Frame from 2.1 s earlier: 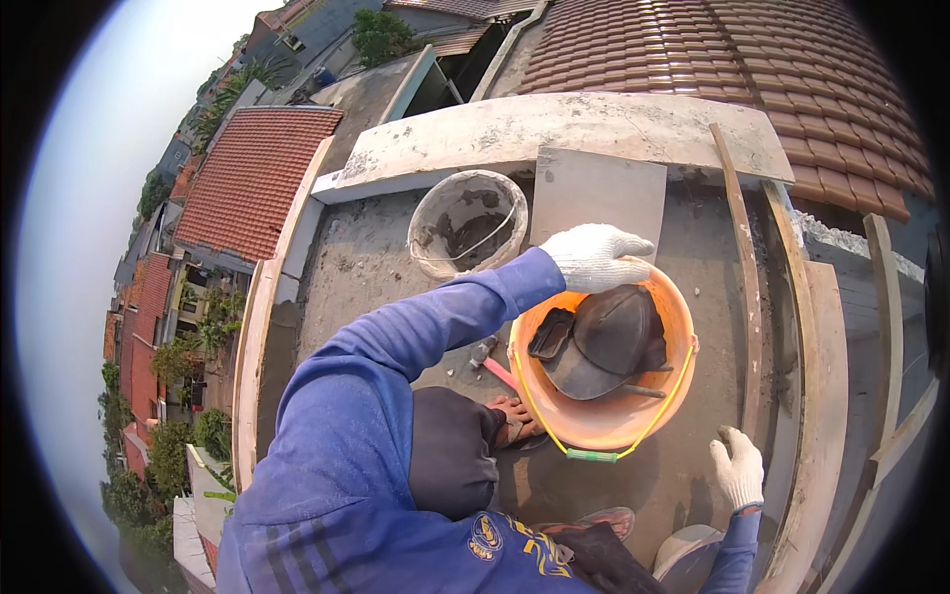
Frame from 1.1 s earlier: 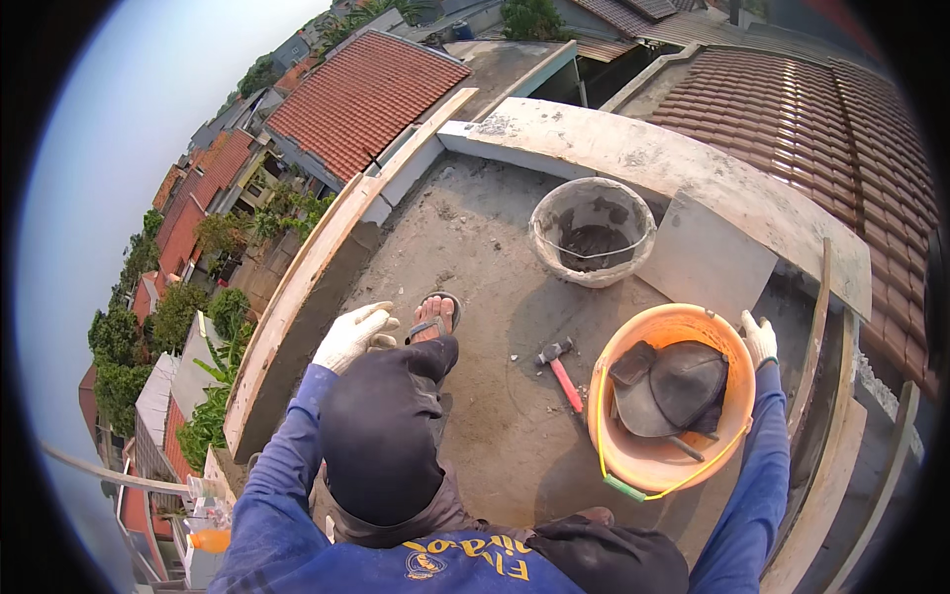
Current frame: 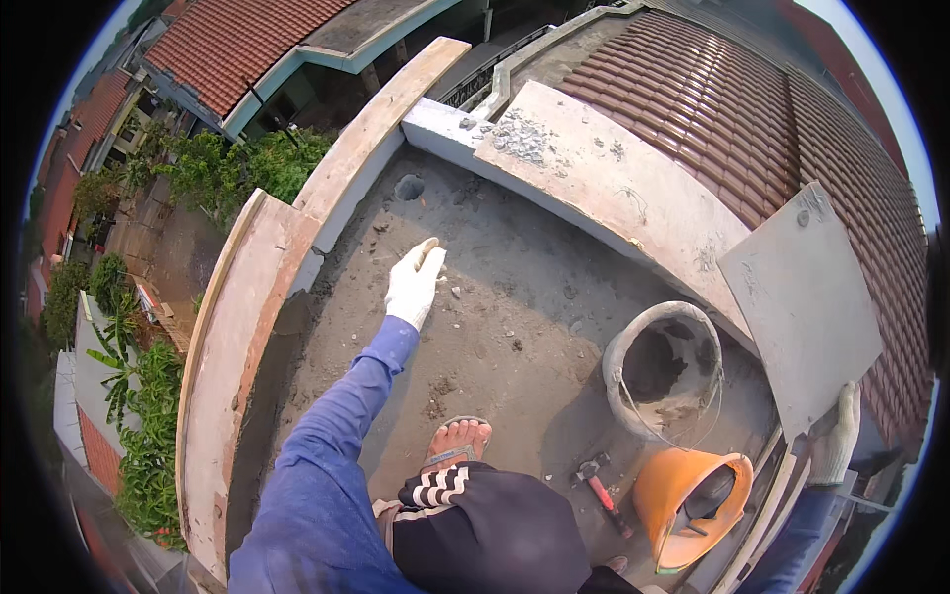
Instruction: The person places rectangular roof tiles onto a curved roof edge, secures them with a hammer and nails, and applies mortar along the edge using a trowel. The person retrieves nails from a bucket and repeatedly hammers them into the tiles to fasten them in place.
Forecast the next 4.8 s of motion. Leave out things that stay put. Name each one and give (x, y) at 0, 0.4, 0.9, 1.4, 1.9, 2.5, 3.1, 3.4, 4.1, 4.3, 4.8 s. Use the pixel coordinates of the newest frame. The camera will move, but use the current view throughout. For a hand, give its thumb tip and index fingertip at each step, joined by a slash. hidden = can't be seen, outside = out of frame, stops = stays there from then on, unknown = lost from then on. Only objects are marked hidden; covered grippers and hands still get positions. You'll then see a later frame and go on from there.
square plywood board: (803, 304) (483, 112) (469, 101) (466, 103) (488, 101) (490, 71) (452, 158) (433, 282) (484, 297) stops
red-handled hammer: (603, 495) (603, 495) (603, 495) (603, 495) (603, 495) (603, 495) (602, 482) (588, 478) (609, 450) (606, 347) (529, 130)
left hand: (431, 263)/(426, 249) (448, 127)/(458, 132) (448, 113)/(451, 120) (454, 108)/(446, 123) (471, 95)/(463, 93) (436, 72)/(437, 71) (356, 149)/(357, 150) (341, 265)/(342, 258) (435, 300)/(422, 324) (453, 195)/(448, 202) (483, 145)/(482, 147)
right hand: (858, 399)/(851, 383) (620, 145)/(615, 143) (556, 124)/(574, 119) (541, 138)/(570, 129) (579, 119)/(578, 122) (565, 289)/(566, 279) (590, 497)/(609, 484) (582, 492)/(599, 483) (601, 458)/(600, 454) (604, 371)/(602, 380) (526, 149)/(541, 162)

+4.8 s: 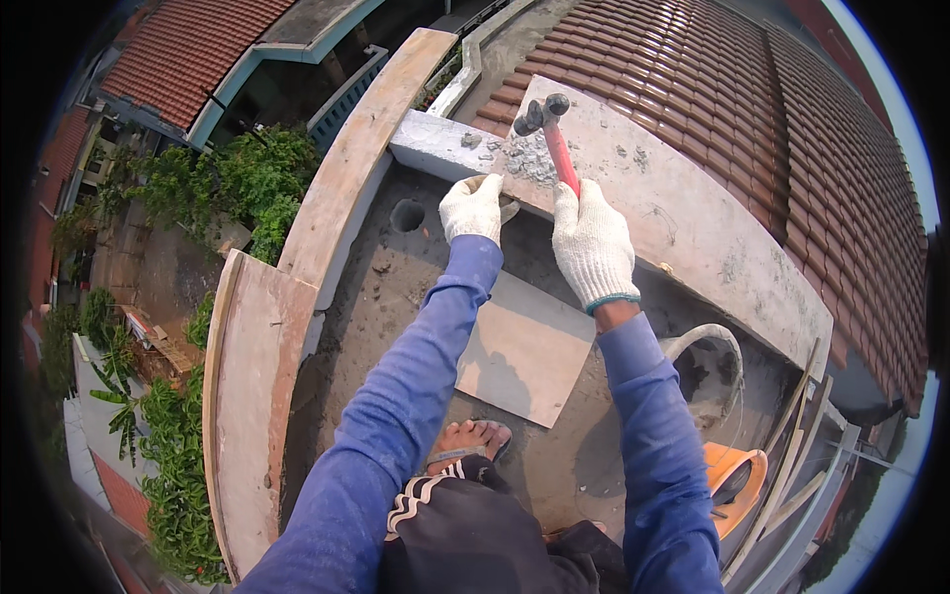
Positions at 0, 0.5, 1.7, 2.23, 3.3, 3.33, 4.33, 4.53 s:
square plywood board: (522, 349) (522, 349) (522, 349) (522, 349) (500, 340) (496, 338) (504, 131) (497, 131)
red-handled hammer: (566, 171) (561, 172) (575, 205) (596, 428) (605, 434) stops
left hand: (499, 176)/(496, 177) (504, 178)/(501, 178) (495, 177)/(492, 176) (514, 154)/(473, 127) (421, 338)/(401, 319) (414, 335)/(400, 317) (431, 150)/(426, 149) (426, 150)/(422, 151)
right hand: (563, 195)/(575, 203) (560, 190)/(576, 198) (571, 239)/(583, 244) (589, 445)/(599, 442) (545, 397)/(550, 388) (547, 397)/(547, 386) (569, 174)/(583, 178) (561, 169)/(570, 176)

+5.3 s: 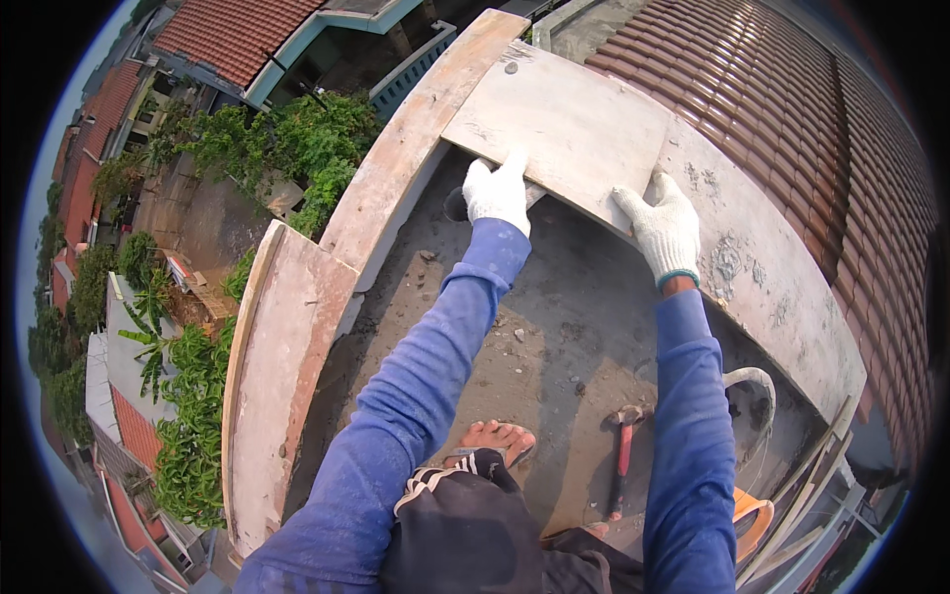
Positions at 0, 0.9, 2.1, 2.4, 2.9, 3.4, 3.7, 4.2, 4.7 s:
left hand: (521, 154)/(507, 149) (525, 155)/(508, 149) (519, 154)/(507, 150) (545, 167)/(539, 170) (540, 162)/(537, 162) (550, 165)/(544, 166) (548, 163)/(545, 167) (547, 165)/(543, 171) (550, 166)/(539, 176)

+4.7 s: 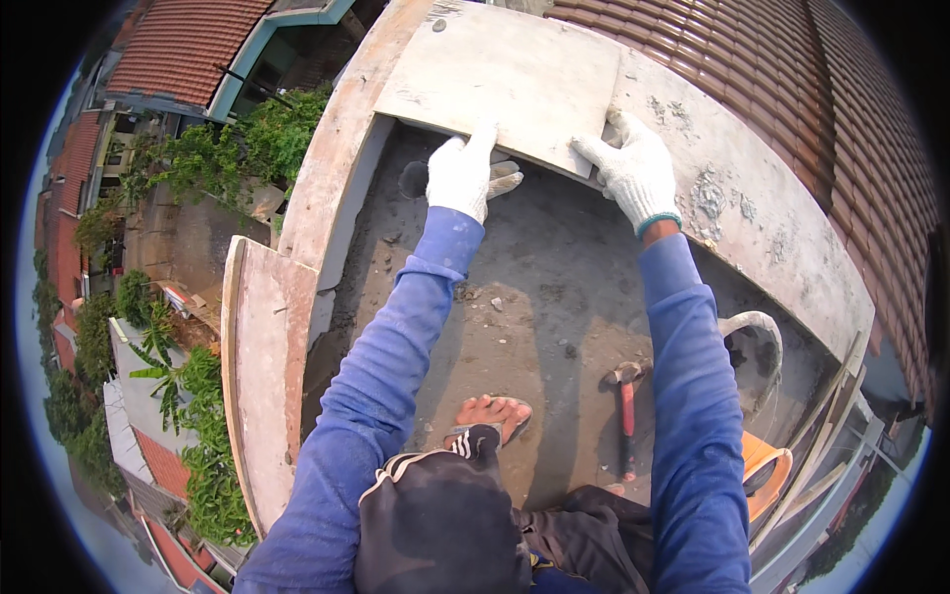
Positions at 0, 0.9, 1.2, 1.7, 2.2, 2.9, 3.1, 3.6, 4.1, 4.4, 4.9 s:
square plywood board: (500, 80) (498, 79) (494, 81) (509, 76) (510, 66) (588, 122) stops
black baseball cap: hidden hidden hidden (750, 478) (750, 478) (750, 478) (751, 481) (769, 456) stops
left hand: (493, 122)/(488, 135) (524, 164)/(536, 120) (527, 165)/(540, 121) (491, 143)/(504, 107) (498, 119)/(486, 84) (773, 434)/(812, 423) (722, 506)/(771, 483) (750, 472)/(772, 470) (737, 473)/(763, 472) stops
right hand: (574, 140)/(602, 122) (579, 136)/(596, 119) (579, 137)/(597, 122) (586, 146)/(613, 128) (799, 537)/(803, 520) (725, 496)/(718, 497) (755, 501)/(752, 486) (737, 490)/(740, 484) (707, 470)/(707, 464) (708, 455)/(713, 441) (707, 458)/(708, 451)

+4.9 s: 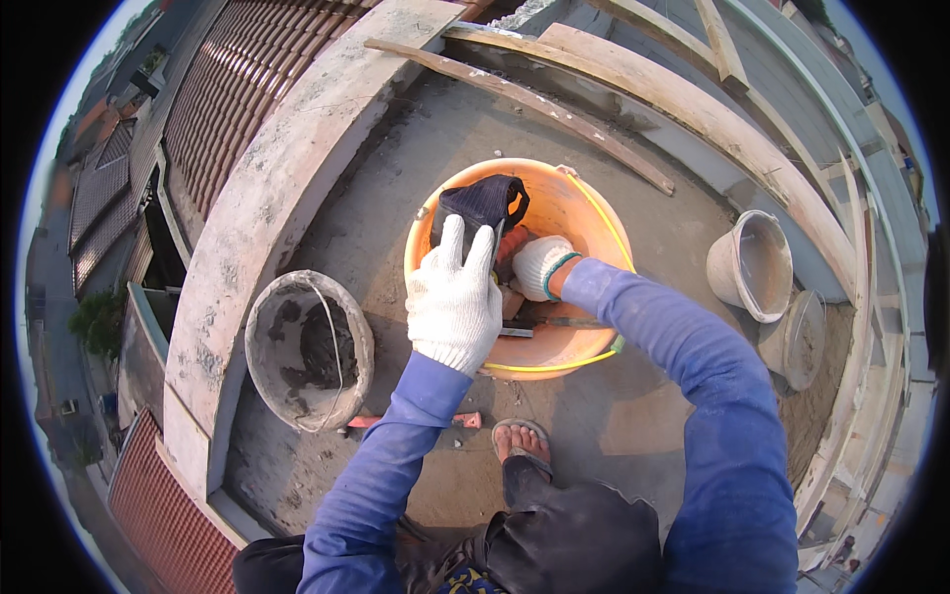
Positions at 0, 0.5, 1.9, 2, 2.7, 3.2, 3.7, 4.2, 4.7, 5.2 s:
long thin wooden strip: (527, 98) (467, 79) (265, 183) (249, 221) stops
left hand: (480, 286)/(486, 235) (477, 291)/(482, 237) (479, 285)/(472, 249) (467, 276)/(464, 247) (459, 274)/(464, 243) (464, 273)/(468, 243) (467, 271)/(470, 241) (463, 271)/(466, 243) (463, 269)/(465, 241) (467, 271)/(471, 236)
right hand: (520, 278)/(521, 268) (562, 139)/(575, 103) (392, 112)/(391, 100) (480, 143)/(477, 149) (537, 281)/(530, 272) (523, 283)/(524, 278) (532, 274)/(532, 268) (505, 266)/(497, 257) (549, 260)/(549, 250) (541, 256)/(531, 249)

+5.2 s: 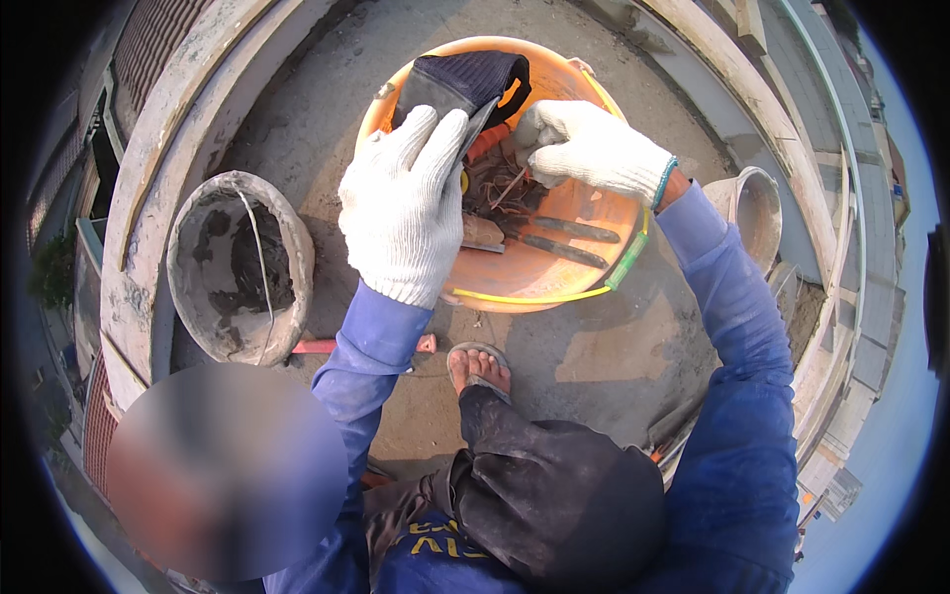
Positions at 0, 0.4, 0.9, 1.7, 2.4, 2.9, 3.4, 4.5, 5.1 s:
square plywood board: (125, 371) (125, 371) (125, 371) (125, 371) (125, 371) (134, 398) stops
red-handled hammer: (322, 346) (322, 346) (338, 328) (279, 404) (148, 368) (161, 368) (155, 365) (121, 334) (121, 339)
black baseball cap: (459, 97) (491, 190) stops
metal nail: (509, 189) (478, 120) (193, 293) (124, 376) (133, 368) (131, 370) (124, 368) (122, 382) hidden
left hand: (447, 167)/(460, 123) (496, 180)/(497, 145) unknown
right hand: (539, 160)/(525, 150) (506, 140)/(503, 103) (391, 343)/(385, 306) (317, 424)/(320, 395) (163, 392)/(172, 377) (173, 383)/(189, 393) (166, 380)/(182, 384) (144, 368)/(142, 347) (146, 370)/(144, 352)

